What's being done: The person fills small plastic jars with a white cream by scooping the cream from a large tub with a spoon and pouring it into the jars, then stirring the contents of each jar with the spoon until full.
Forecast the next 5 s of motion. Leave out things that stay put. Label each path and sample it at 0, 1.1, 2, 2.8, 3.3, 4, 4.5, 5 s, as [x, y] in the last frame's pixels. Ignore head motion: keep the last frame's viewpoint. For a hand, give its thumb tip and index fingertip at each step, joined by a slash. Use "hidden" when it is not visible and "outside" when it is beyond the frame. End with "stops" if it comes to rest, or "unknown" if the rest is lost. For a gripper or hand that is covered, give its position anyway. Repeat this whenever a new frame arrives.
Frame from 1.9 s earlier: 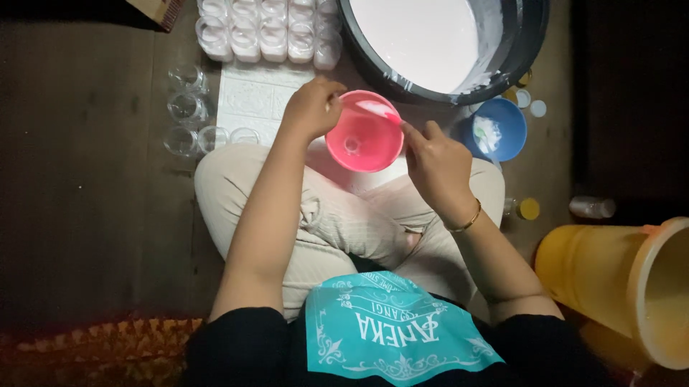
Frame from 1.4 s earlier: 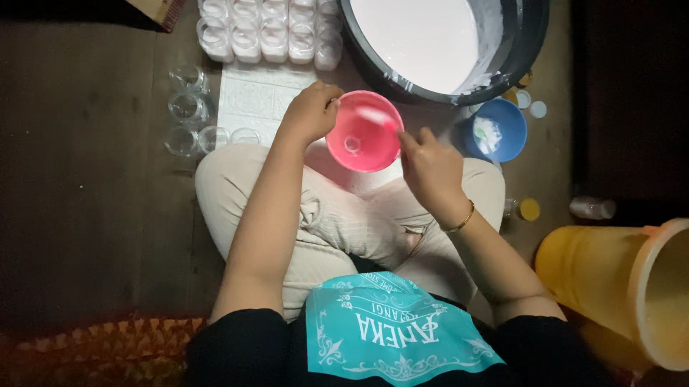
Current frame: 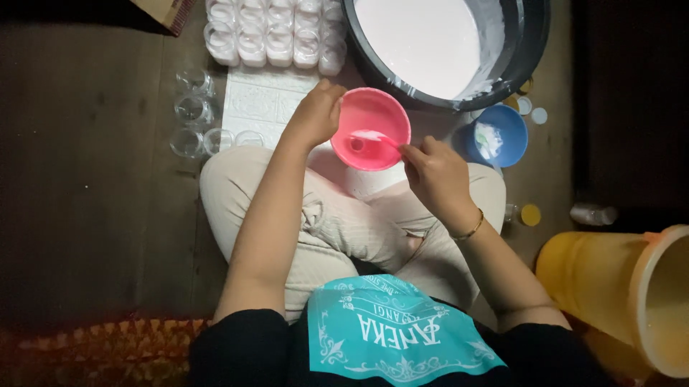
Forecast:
pink plastic funnel: [369, 129] [369, 131] [383, 127] [380, 128] [561, 108] [515, 132] stops
pink plastic spoon: [383, 140] [396, 136] [412, 139] [408, 141] [589, 156] [531, 152] stops
left hand: [340, 100]/[346, 97] [342, 99]/[347, 95] [321, 102]/[311, 95] [323, 105]/[313, 99] [318, 107]/[314, 103] [333, 133]/[336, 124] [373, 156]/[367, 130] [360, 158]/[365, 130]
right hand: [408, 159]/[404, 153] [403, 126]/[400, 112] [419, 130]/[417, 113] [417, 131]/[416, 113] [587, 136]/[582, 109] [537, 146]/[551, 138] [535, 153]/[544, 148] [537, 152]/[544, 148]

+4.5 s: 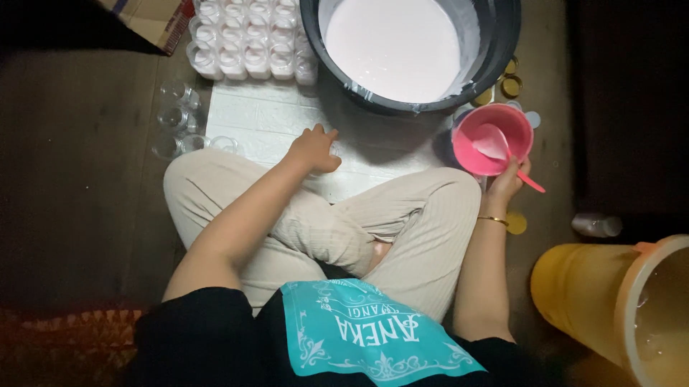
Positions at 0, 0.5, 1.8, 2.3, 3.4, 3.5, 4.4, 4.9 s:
pink plastic funnel: [492, 140] [495, 139] [496, 141] [496, 139] [494, 139] [493, 138] [543, 133] [363, 131]
pink plastic spoon: [508, 160] [509, 159] [512, 159] [511, 156] [509, 157] [508, 155] [559, 160] [390, 140]
small clear plastic jar: [325, 153] [327, 148] [310, 106] [305, 91] stops
small clear plastic jar: [180, 96] [180, 96] [180, 96] hidden [328, 138] [332, 138] [328, 144] [328, 144]
left hand: [336, 159]/[335, 135] [326, 162]/[332, 135] [312, 93]/[287, 76] [209, 71]/[157, 44] [325, 152]/[325, 126] [329, 153]/[330, 125] [327, 116]/[319, 88] [292, 92]/[301, 84]
right hand: [513, 156]/[525, 151] [517, 155]/[526, 152] [521, 156]/[529, 153] [518, 156]/[522, 151] [516, 153]/[526, 149] [514, 153]/[524, 148] [574, 152]/[577, 147] [391, 124]/[392, 117]

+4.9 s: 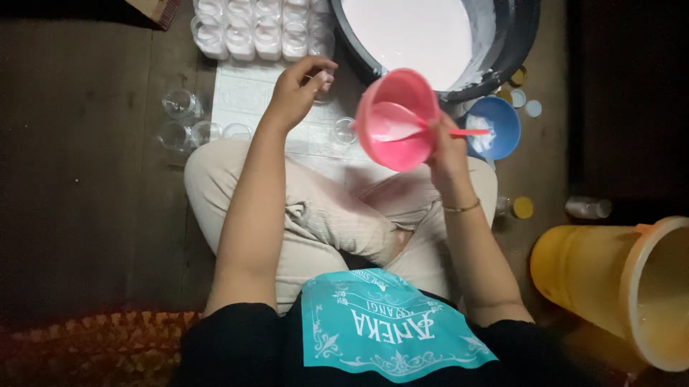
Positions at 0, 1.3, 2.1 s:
pink plastic funnel: [397, 119] [357, 119] [356, 120]
pink plastic spoon: [425, 129] [378, 123] [449, 36]
left hand: [324, 76]/[334, 68] [331, 93]/[339, 85] [324, 95]/[337, 89]
right hand: [432, 114]/[425, 105] [401, 132]/[396, 126] [461, 32]/[468, 39]

